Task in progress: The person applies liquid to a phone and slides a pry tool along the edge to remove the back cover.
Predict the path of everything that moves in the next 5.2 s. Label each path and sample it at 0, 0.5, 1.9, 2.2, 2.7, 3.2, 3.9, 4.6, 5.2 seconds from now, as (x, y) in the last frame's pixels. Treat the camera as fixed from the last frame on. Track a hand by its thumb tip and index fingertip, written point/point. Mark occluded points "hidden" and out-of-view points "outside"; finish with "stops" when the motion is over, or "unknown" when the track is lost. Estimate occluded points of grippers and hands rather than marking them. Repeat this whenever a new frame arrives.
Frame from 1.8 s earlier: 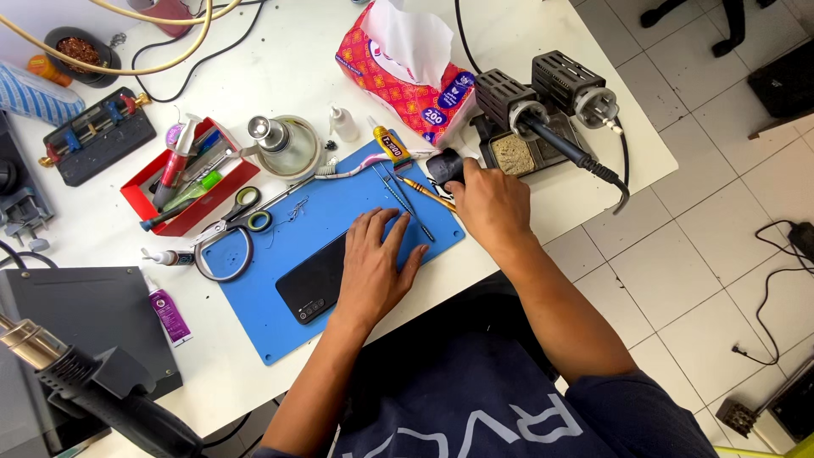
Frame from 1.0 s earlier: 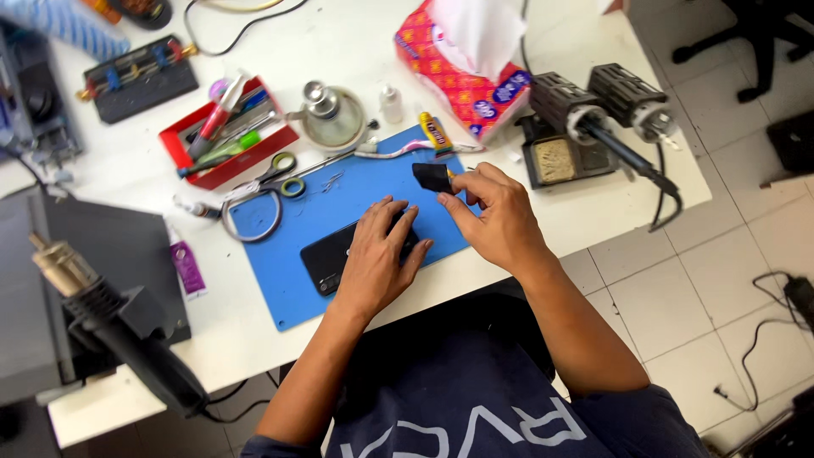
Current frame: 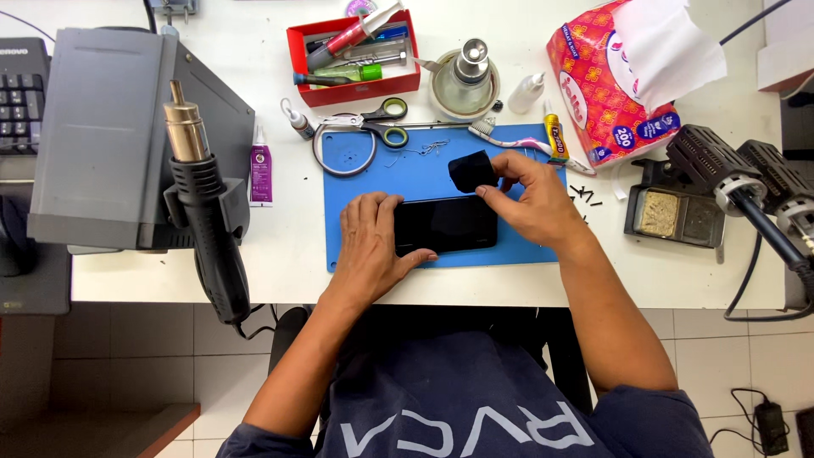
thin black pry card: (472, 170) (473, 179) (466, 179) (466, 177) (466, 177) (462, 184) (454, 190) (498, 169) (495, 169)
left hand: (431, 257)/(400, 201) (432, 256)/(402, 201) (431, 256)/(402, 198) (431, 256)/(402, 199) (431, 256)/(402, 200) (430, 257)/(403, 202) (431, 258)/(403, 201) (428, 245)/(408, 182) (441, 238)/(422, 182)
right hand: (483, 191)/(485, 181) (479, 196)/(472, 187) (474, 193)/(471, 187) (471, 195)/(469, 185) (474, 197)/(470, 185) (470, 196)/(469, 189) (463, 201)/(464, 198) (503, 185)/(507, 153) (498, 186)/(515, 155)

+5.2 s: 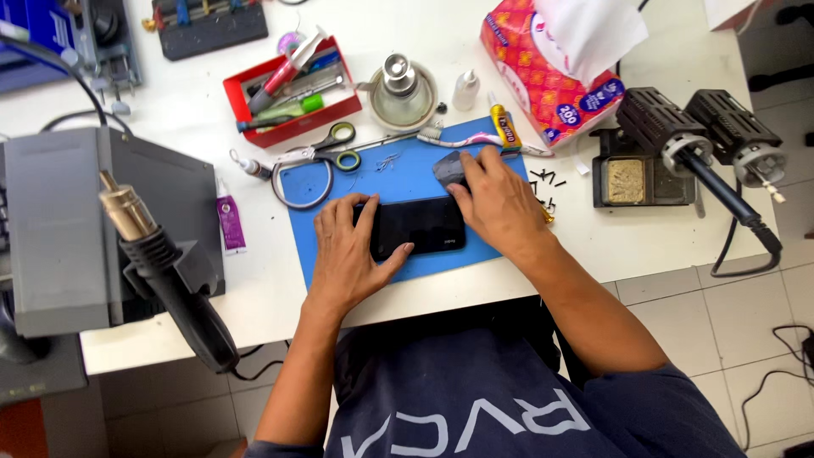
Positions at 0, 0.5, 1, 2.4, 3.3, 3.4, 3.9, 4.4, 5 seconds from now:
black smartphone: (410, 229) (411, 221) (414, 223) (396, 228) (399, 226) (394, 222) (367, 227) (378, 226) (382, 232)
small translucent dropper bottle: (466, 90) (466, 90) (467, 105) (442, 228) (455, 180) (450, 179) (432, 185) (449, 180) (444, 186)
left hand: (408, 250)/(379, 199) (437, 203)/(418, 168) (438, 206)/(422, 180) (409, 216)/(414, 219) (379, 232)/(342, 206) (367, 221)/(342, 199) (349, 179)/(344, 176) (380, 175)/(356, 165) (387, 181)/(365, 170)
right hand: (454, 187)/(464, 153) (462, 119)/(480, 85) (461, 122)/(472, 93) (435, 241)/(431, 213) (455, 185)/(450, 161) (451, 186)/(447, 158) (424, 188)/(425, 169) (438, 185)/(443, 166) (434, 189)/(443, 168)

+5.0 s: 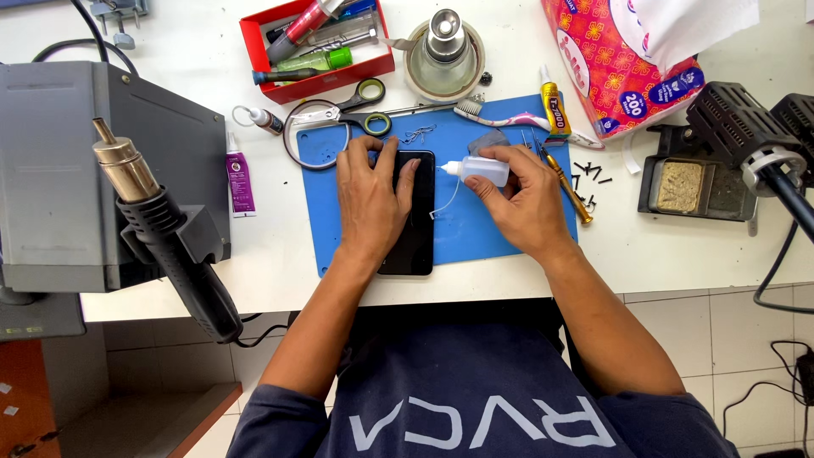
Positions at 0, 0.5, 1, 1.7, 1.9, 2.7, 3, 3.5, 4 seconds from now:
small translucent dropper bottle: (480, 170) (488, 159) (482, 176) (481, 177) (482, 177) (479, 185) (476, 192) (470, 204) (481, 201)
left hand: (416, 158)/(394, 142) (434, 204)/(391, 158) (426, 218)/(403, 166) stops
right hand: (467, 173)/(480, 149) (489, 157)/(484, 146) (474, 180)/(482, 157) (470, 182)/(481, 162) (468, 182)/(480, 163) (465, 189)/(477, 169) (463, 197)/(474, 177) (456, 209)/(467, 189) (469, 211)/(477, 192)

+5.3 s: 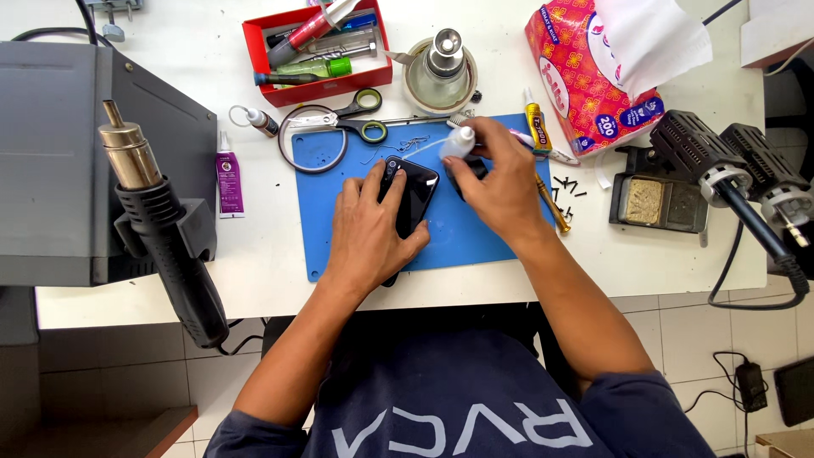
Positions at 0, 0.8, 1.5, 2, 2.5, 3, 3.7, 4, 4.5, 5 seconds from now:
thin black pry card: (468, 173) (469, 178) (459, 186) (458, 185) (458, 183) (456, 184) (456, 187) (448, 182) (441, 178) (437, 174)
left hand: (420, 225)/(403, 175) (420, 223)/(400, 174) (420, 225)/(400, 175) (419, 225)/(401, 176) (421, 225)/(399, 168) (421, 222)/(391, 161) (422, 228)/(387, 147) (425, 219)/(358, 134) (417, 203)/(349, 141) (411, 196)/(368, 167)
right hand: (449, 155)/(468, 121) (457, 186)/(474, 152) (444, 179)/(442, 196) (443, 179)/(439, 192) (443, 179)/(441, 192) (439, 181)/(436, 194) (441, 182)/(433, 191) (433, 177)/(425, 183) (424, 176)/(415, 175) (422, 173)/(413, 176)

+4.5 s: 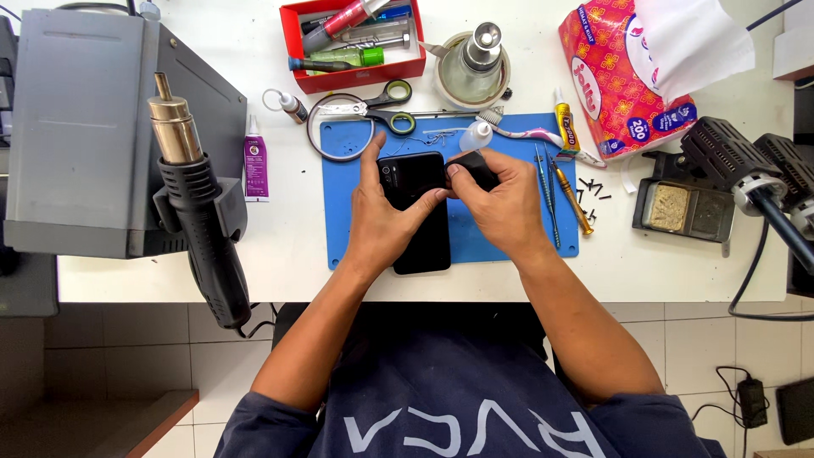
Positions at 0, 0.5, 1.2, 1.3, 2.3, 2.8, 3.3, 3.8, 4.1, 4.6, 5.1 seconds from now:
thin black pry card: (472, 172) (469, 168) (469, 172) (468, 173) (468, 188) (465, 183) (460, 186) (462, 196) (462, 203) (461, 203) (461, 218)
left hand: (444, 196)/(379, 131) (439, 189)/(396, 157) (429, 179)/(400, 163) (429, 178)/(402, 163) (414, 170)/(402, 163) (418, 172)/(405, 166) (406, 166)/(397, 162) stops
right hand: (453, 169)/(444, 168) (451, 166)/(442, 169) (450, 167)/(441, 173) (450, 165)/(440, 172) (450, 195)/(451, 209) (447, 182)/(451, 199) (441, 192)/(442, 204) (440, 202)/(445, 214) (442, 210)/(446, 221) (441, 207)/(448, 221) (442, 224)/(448, 235)

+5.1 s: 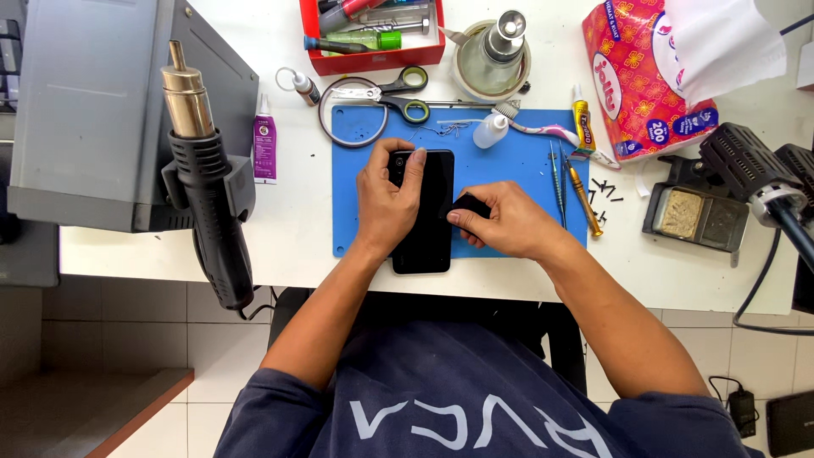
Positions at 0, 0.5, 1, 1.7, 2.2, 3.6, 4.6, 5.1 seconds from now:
thin black pry card: (471, 210) (474, 197) (469, 187) stops
small translucent dropper bottle: (490, 130) (490, 130) (490, 130) (495, 128) (499, 223) (481, 220) (494, 127) (493, 128)
left hand: (419, 152)/(412, 154) (404, 141)/(404, 143) (398, 148)/(384, 141) (404, 145)/(389, 146) (417, 147)/(394, 146) (408, 146)/(388, 147) (412, 145)/(394, 145) (447, 198)/(414, 158)
right hand: (450, 215)/(456, 227) (455, 205)/(456, 208) (464, 193)/(469, 175) (476, 137)/(498, 114) (486, 235)/(488, 202) (460, 223)/(479, 210) (484, 137)/(503, 106) (498, 179)/(516, 162)

